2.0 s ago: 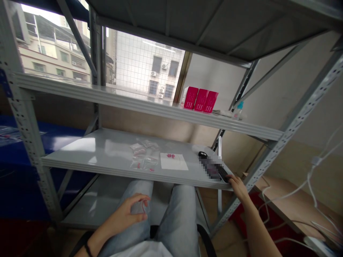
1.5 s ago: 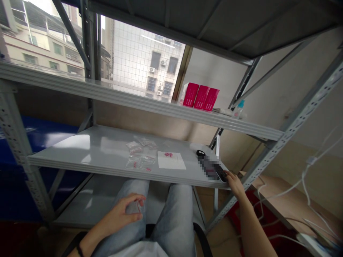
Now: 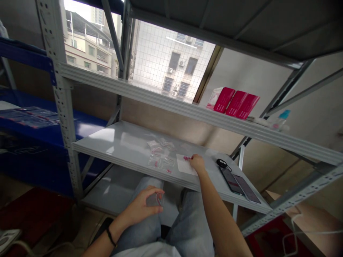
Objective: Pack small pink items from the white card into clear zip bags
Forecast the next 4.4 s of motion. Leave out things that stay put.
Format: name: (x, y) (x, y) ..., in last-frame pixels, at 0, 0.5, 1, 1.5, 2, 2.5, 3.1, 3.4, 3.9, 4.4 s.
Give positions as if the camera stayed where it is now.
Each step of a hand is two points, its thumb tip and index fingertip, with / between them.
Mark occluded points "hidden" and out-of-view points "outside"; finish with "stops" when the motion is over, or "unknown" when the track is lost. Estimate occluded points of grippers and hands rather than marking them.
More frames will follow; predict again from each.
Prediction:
clear zip bag: (154, 200) (159, 196) (173, 184) (185, 163) (184, 163) (185, 163) (186, 163) (187, 163) (195, 186) (177, 220)
left hand: (163, 210)/(165, 194) (165, 205)/(167, 190) (180, 178)/(180, 173) (189, 155)/(189, 156) (189, 155)/(189, 156) (189, 156)/(189, 155) (191, 158)/(189, 155) (192, 158)/(191, 155) (197, 173)/(199, 178) (176, 213)/(177, 217)
right hand: (190, 158)/(191, 160) (171, 190)/(169, 191) (194, 164)/(190, 162) (193, 159)/(189, 160) (191, 158)/(189, 160) (191, 158)/(189, 160) (193, 151)/(191, 151) (192, 152)/(190, 155) (203, 178)/(200, 179) (188, 216)/(185, 218)

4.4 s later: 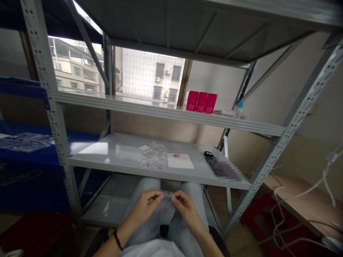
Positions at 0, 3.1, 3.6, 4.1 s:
clear zip bag: (165, 202) hidden hidden (131, 158)
right hand: (173, 197)/(173, 200) (237, 179)/(235, 176) (236, 176)/(234, 174) (235, 177)/(233, 174)

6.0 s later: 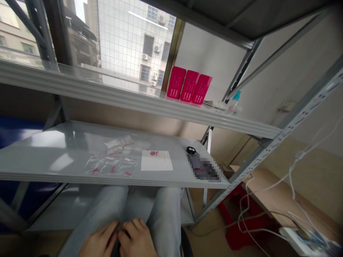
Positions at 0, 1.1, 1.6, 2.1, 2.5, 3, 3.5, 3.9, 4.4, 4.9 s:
clear zip bag: hidden (112, 250) (111, 245) (111, 233) (112, 235) (108, 242) (108, 238) (108, 232) stops
black smartphone: (211, 170) (211, 170) (210, 168) (213, 166) (224, 166) (229, 166) (226, 167) (225, 165) (224, 166) (227, 168)
left hand: (112, 234)/(121, 227) outside/(125, 230) outside/(125, 231) (116, 240)/(124, 220) (115, 243)/(122, 221) (114, 251)/(121, 227) (113, 244)/(121, 222) (114, 238)/(120, 218) stops
right hand: (122, 240)/(119, 235) (140, 250)/(133, 245) (212, 176)/(216, 168) (210, 174)/(218, 164) (213, 175)/(236, 168) (217, 177)/(243, 169) (215, 176)/(234, 168) (211, 174)/(239, 167) (212, 176)/(234, 168) (224, 176)/(229, 169)

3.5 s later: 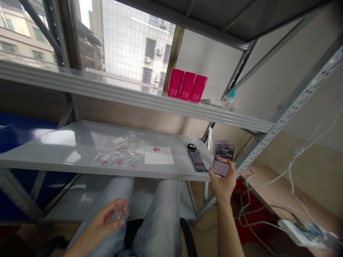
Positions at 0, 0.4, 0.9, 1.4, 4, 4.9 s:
clear zip bag: (117, 215) (117, 211) (117, 211) (117, 210) (149, 137) (102, 181)
black smartphone: (223, 160) (222, 157) (221, 158) (224, 161) hidden (213, 163)
left hand: (122, 219)/(128, 204) (122, 215)/(127, 201) (121, 214)/(126, 202) (121, 213)/(126, 202) (152, 141)/(154, 134) (102, 182)/(107, 172)
right hand: (212, 167)/(229, 159) (209, 165)/(234, 158) (210, 166)/(229, 159) (220, 167)/(225, 161) unknown

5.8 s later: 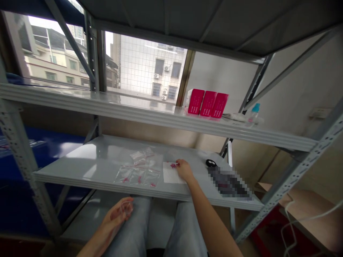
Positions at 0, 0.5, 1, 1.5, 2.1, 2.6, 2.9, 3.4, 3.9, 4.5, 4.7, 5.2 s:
clear zip bag: (124, 210) (125, 210) (130, 211) (152, 201) (166, 173) (165, 168) (166, 168) (167, 168) (170, 168) (172, 196) (163, 234) (155, 240)
left hand: (125, 211)/(132, 199) (126, 212)/(132, 200) (132, 218)/(138, 203) (157, 208)/(160, 193) (167, 170)/(170, 167) (165, 162)/(167, 160) (167, 163)/(169, 161) (168, 163)/(170, 161) (168, 162)/(173, 163) (173, 191)/(173, 194) (162, 225)/(161, 229) (151, 231)/(150, 239)
right hand: (178, 165)/(176, 163) (178, 165)/(176, 166) (174, 167)/(172, 168) (171, 179)/(168, 180) (180, 165)/(177, 164) (173, 165)/(172, 166) (169, 165)/(171, 164) (175, 160)/(174, 162) (175, 162)/(170, 162) (181, 194)/(179, 191) (167, 221)/(168, 225) (162, 231)/(162, 237)

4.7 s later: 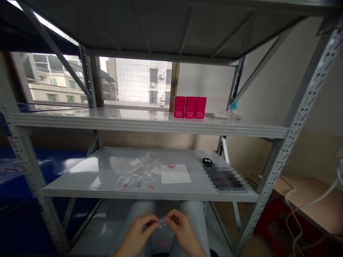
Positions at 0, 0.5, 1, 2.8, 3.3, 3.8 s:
clear zip bag: (162, 233) (156, 240) (156, 244) (155, 212) (110, 182) (110, 182)
left hand: (159, 223)/(160, 227) (151, 231)/(151, 239) (155, 235)/(155, 244) (152, 217)/(154, 219) unknown
right hand: (165, 219)/(167, 223) (162, 231)/(163, 237) (159, 234)/(159, 241) (172, 227)/(171, 231) (156, 248)/(154, 249) unknown

